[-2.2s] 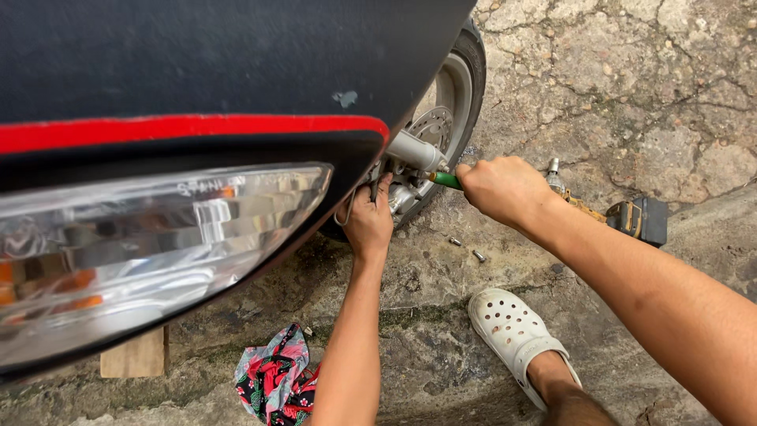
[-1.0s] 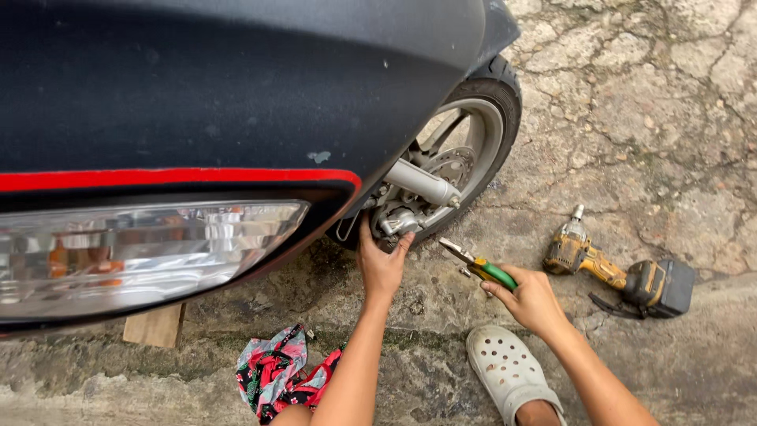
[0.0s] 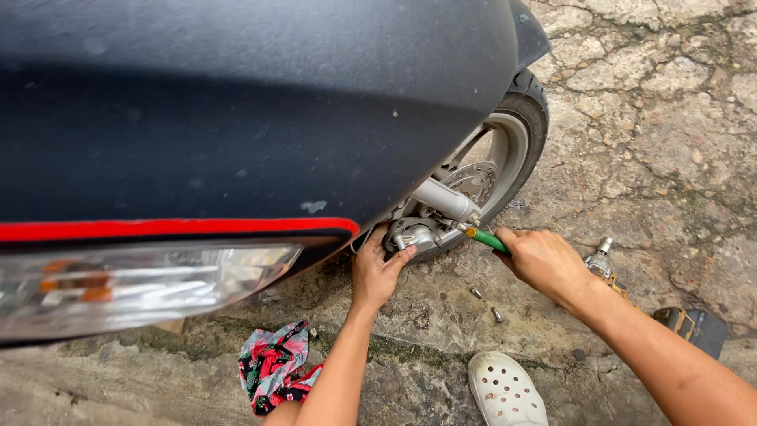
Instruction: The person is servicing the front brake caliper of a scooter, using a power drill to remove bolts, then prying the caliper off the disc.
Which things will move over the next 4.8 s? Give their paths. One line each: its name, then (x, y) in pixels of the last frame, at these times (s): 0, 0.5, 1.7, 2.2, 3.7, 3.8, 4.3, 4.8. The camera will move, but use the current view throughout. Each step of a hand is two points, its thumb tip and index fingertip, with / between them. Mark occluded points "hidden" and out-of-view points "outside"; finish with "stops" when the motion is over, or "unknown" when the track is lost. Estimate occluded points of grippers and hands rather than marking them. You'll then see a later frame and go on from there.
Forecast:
green-handled pliers: (479, 235) (471, 257) (459, 264) (446, 264) (464, 245) (461, 248) (441, 246) (464, 249)
left hand: (415, 259)/(398, 236) (412, 255)/(383, 235) (418, 268)/(416, 245) (430, 258)/(417, 229) (427, 231)/(411, 222) (426, 231)/(410, 222) (428, 234)/(408, 233) (428, 235)/(420, 231)
right hand: (507, 265)/(511, 256) (479, 292)/(481, 269) (448, 290)/(462, 279) (430, 285)/(446, 275) (460, 281)/(473, 260) (455, 278)/(466, 245) (437, 272)/(440, 243) (471, 238)/(468, 237)

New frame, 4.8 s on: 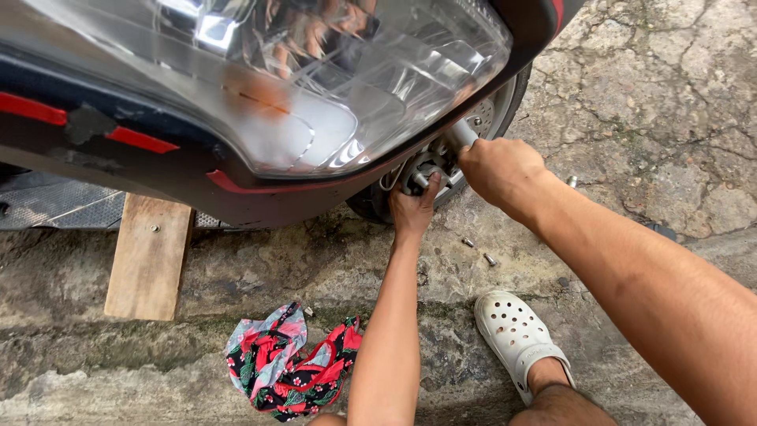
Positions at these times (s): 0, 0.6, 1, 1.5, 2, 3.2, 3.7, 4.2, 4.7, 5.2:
green-handled pliers: (479, 184) (506, 183) hidden hidden hidden hidden (489, 203) (493, 260) (477, 258) (506, 225)
silver brake caliper: (423, 176) (420, 177) (428, 176) (427, 176) (424, 176) (420, 171) (416, 181) (406, 181) (404, 183) (406, 187)
left hand: (439, 178)/(423, 180) (439, 170)/(424, 175) (439, 175)/(419, 170) (440, 174)/(420, 170) (446, 176)/(423, 178) (439, 184)/(418, 186) (442, 182)/(419, 181) (433, 181)/(412, 187) (429, 188)/(413, 187) (416, 215)/(384, 210)
right hand: (486, 172)/(480, 173) (485, 171)/(489, 168) (493, 163)/(487, 161) (497, 160)/(491, 163) (497, 157)/(486, 158) (508, 156)/(499, 157) (510, 233)/(515, 210) (501, 293)/(507, 276) (482, 283)/(474, 284) (467, 228)/(463, 238)

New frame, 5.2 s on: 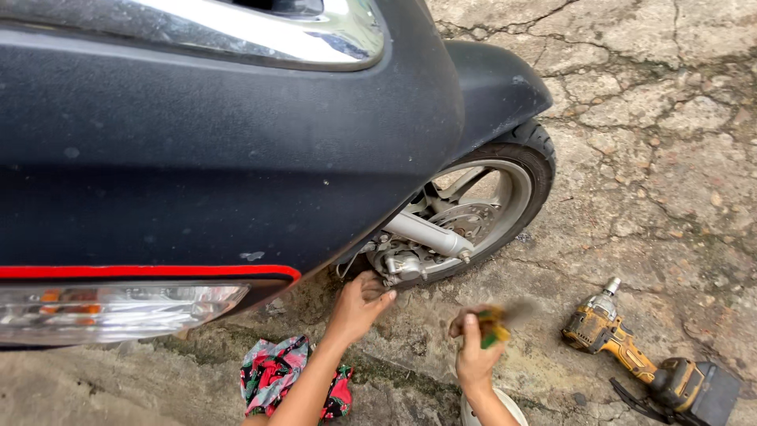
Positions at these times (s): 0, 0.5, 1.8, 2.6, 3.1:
green-handled pliers: (494, 324) (452, 306) (478, 312) (486, 298) (466, 305)
left hand: (396, 296)/(377, 279) (395, 290)/(384, 300) (390, 297)/(369, 264) (383, 292)/(365, 274) (382, 270)/(372, 262)
right hand: (452, 317)/(446, 326) (438, 325)/(444, 313) (443, 309)/(447, 312) (474, 325)/(468, 317) (460, 306)/(470, 320)

